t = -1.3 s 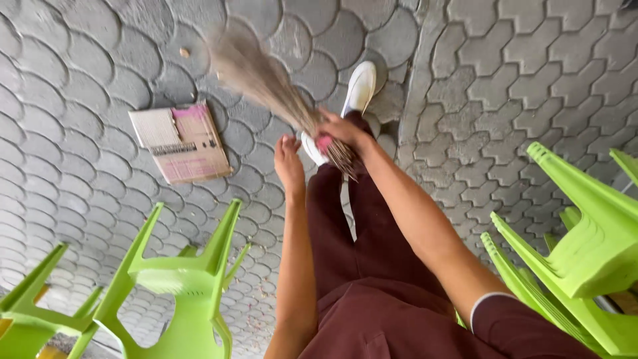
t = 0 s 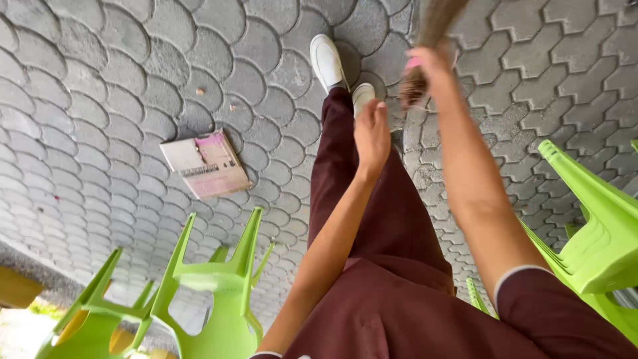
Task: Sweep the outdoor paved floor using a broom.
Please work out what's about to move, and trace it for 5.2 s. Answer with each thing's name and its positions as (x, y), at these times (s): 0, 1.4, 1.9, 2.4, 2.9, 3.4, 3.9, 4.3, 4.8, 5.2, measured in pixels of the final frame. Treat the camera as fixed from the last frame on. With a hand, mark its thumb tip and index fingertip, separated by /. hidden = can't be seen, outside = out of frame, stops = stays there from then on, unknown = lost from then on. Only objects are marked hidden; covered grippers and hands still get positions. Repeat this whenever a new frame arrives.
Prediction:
stick broom with pink band: (435, 28) outside outside outside outside outside outside outside outside outside
left hand: (379, 108)/(376, 104) (335, 36)/(335, 36) outside outside outside outside outside outside outside outside
right hand: (408, 59)/(428, 47) outside outside outside outside outside outside outside outside outside

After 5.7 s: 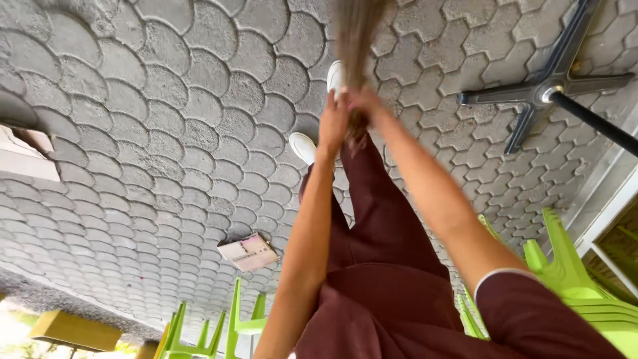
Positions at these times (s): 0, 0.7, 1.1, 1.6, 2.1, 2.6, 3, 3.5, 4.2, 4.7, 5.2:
stick broom with pink band: (355, 50) (367, 43) outside outside outside outside outside outside outside outside outside
left hand: (351, 95)/(339, 91) (345, 87)/(327, 85) (351, 82)/(340, 80) (233, 66)/(236, 60) (249, 24)/(251, 35) outside outside outside outside outside outside
right hand: (353, 88)/(349, 88) (357, 86)/(371, 57) (479, 13)/outside (246, 39)/(261, 9) (263, 5)/outside outside outside outside outside outside outside

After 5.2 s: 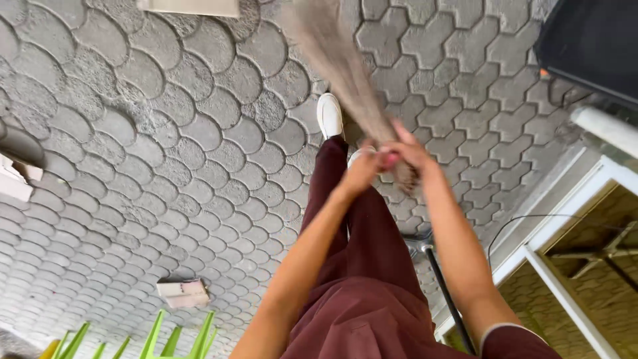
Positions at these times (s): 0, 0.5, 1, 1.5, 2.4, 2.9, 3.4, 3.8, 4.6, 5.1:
stick broom with pink band: (351, 92) (303, 71) (489, 2) outside outside outside (209, 47) outside outside outside
left hand: (378, 151)/(372, 139) (318, 161)/(324, 163) (366, 142)/(371, 138) (392, 84)/(396, 82) (402, 53)/(415, 52) (375, 54)/(391, 50) (246, 84)/(257, 90) (279, 73)/(290, 74) (230, 28)/(248, 26) outside
right hand: (374, 143)/(384, 114) (297, 114)/(309, 85) (464, 23)/(461, 28) (512, 25)/outside outside outside (242, 89)/(249, 59) outside outside outside

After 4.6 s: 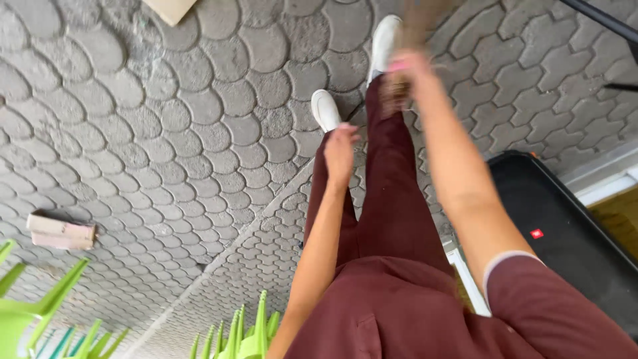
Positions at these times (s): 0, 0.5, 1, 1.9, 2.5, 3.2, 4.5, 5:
stick broom with pink band: (412, 36) (528, 2) outside outside outside (350, 91) (275, 3) (349, 135)
left hand: (342, 129)/(348, 124) (430, 58)/(430, 64) (557, 51)/(491, 50) (464, 35)/(447, 39) (386, 105)/(382, 99) (361, 92)/(368, 82) outside (355, 126)/(352, 120)
right hand: (397, 65)/(396, 64) (513, 49)/(530, 19) (494, 38)/(504, 4) outside (413, 33)/(411, 10) (385, 78)/(383, 82) outside (376, 116)/(373, 113)

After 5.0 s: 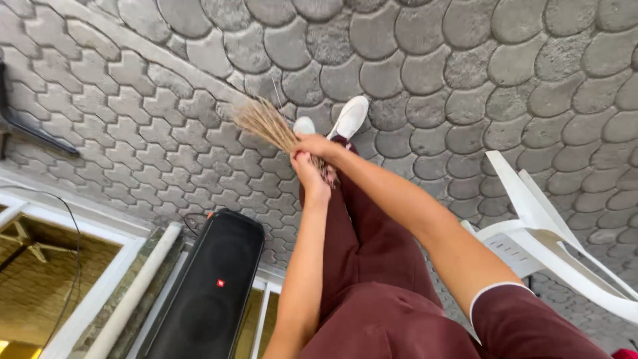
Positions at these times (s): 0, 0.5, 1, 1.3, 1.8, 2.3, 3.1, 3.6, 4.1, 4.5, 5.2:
stick broom with pink band: (281, 134) (320, 37) outside (224, 42) outside outside outside outside outside outside outside
left hand: (310, 151)/(310, 143) (330, 85)/(326, 69) outside (255, 88)/(242, 82) outside outside outside outside outside outside outside
right hand: (300, 149)/(296, 140) (325, 72)/(333, 43) outside (246, 91)/(252, 93) outside outside outside outside outside outside outside

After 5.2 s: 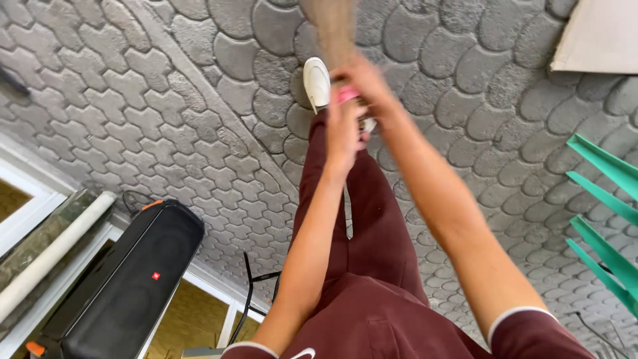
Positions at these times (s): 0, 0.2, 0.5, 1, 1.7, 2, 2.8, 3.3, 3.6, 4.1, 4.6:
stick broom with pink band: (339, 45) (267, 62) (393, 9) outside outside outside outside outside outside outside outside
left hand: (357, 100)/(337, 81) (299, 97)/(292, 91) (363, 48)/(363, 18) (318, 29)/(310, 11) outside outside outside outside outside outside outside
right hand: (335, 73)/(339, 66) (287, 84)/(278, 85) (387, 7)/(391, 12) (317, 5)/(316, 10) outside outside outside outside outside outside outside

